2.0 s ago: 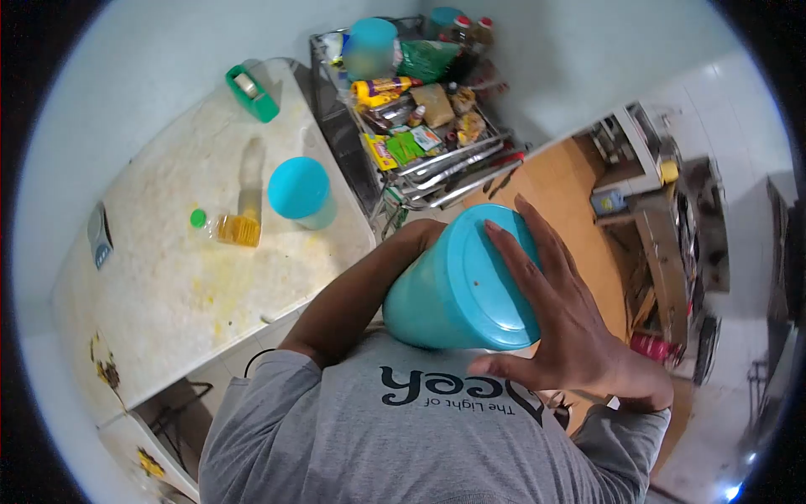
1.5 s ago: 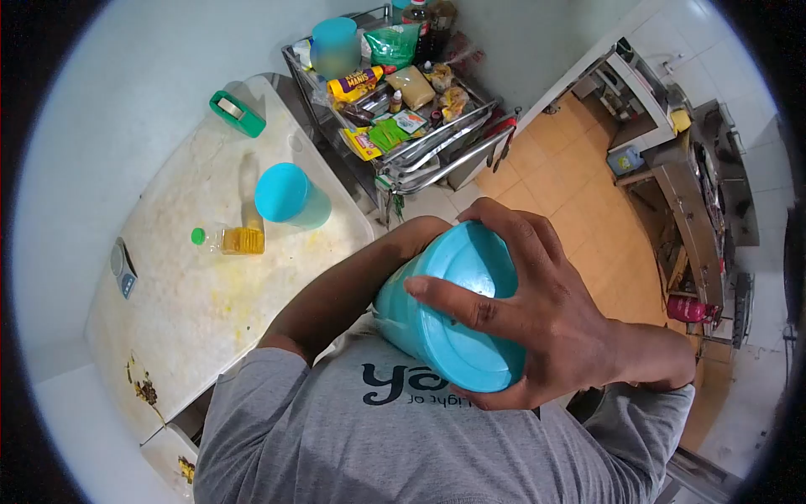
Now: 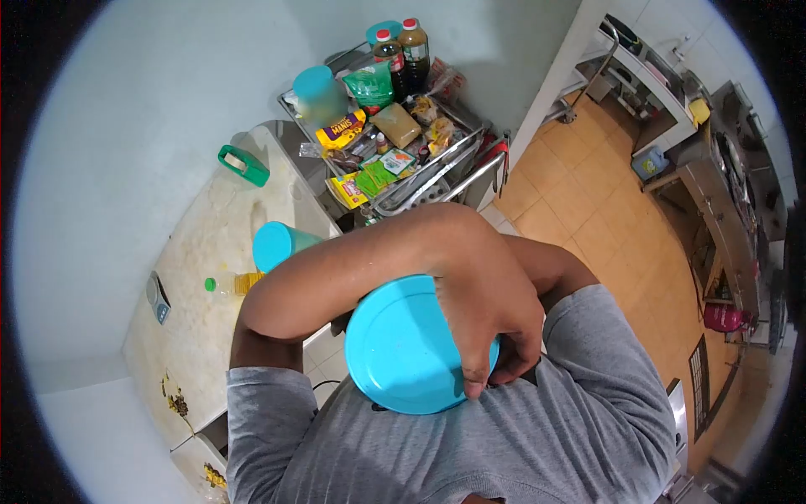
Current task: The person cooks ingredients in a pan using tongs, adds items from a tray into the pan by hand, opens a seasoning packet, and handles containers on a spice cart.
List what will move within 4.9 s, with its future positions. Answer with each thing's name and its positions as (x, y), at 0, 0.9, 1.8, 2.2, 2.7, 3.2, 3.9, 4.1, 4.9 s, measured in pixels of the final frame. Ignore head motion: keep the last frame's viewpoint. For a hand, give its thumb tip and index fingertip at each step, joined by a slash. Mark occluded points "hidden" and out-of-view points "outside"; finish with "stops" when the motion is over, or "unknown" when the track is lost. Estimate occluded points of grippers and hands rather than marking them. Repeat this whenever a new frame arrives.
teal plastic jar with blue lid: (418, 340) (389, 319) (358, 297) (316, 306) (308, 331) (311, 337) (388, 332) (383, 378) (379, 381)
left hand: (473, 391)/(492, 377) (375, 357)/(451, 331) (306, 337)/(360, 275) (273, 328)/(290, 239) (256, 323)/(259, 295) (258, 341)/(258, 321) (322, 363)/(333, 341) (346, 400)/(380, 382) (298, 239)/(325, 240)
right hand: (396, 264)/(383, 255) (352, 269)/(338, 262) (327, 278)/(295, 259) (347, 307)/(308, 269) (325, 323)/(306, 298) (340, 331)/(319, 296) (414, 346)/(376, 301) (444, 364)/(373, 328) (427, 373)/(360, 346)

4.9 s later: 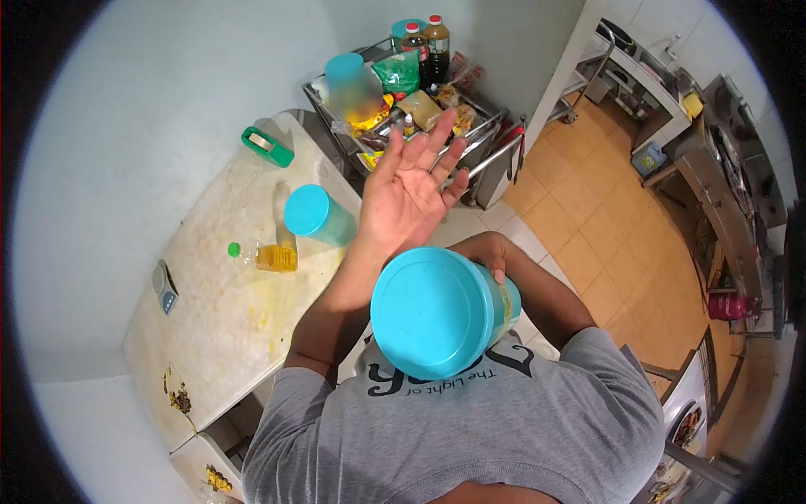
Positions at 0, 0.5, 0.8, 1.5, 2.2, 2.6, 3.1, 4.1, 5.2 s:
teal plastic jar with blue lid: (443, 310) (430, 330) (448, 326) (489, 248) (477, 206) (493, 186) (410, 175) (352, 10) (372, 30)
left hand: (386, 137)/(423, 127) (481, 370)/(515, 385) (475, 362)/(474, 385) (443, 277)/(505, 225) (437, 222)/(411, 151) (389, 201)/(418, 196) (363, 181)/(407, 175) (343, 176)/(360, 152) (357, 263)/(363, 263)
right hand: (502, 281)/(414, 284) (455, 275)/(426, 265) (481, 299)/(423, 298) (544, 242)/(447, 226) (545, 206)/(460, 184) (517, 243)/(472, 189) (445, 200)/(381, 121) (363, 15)/outside (437, 76)/(429, 67)

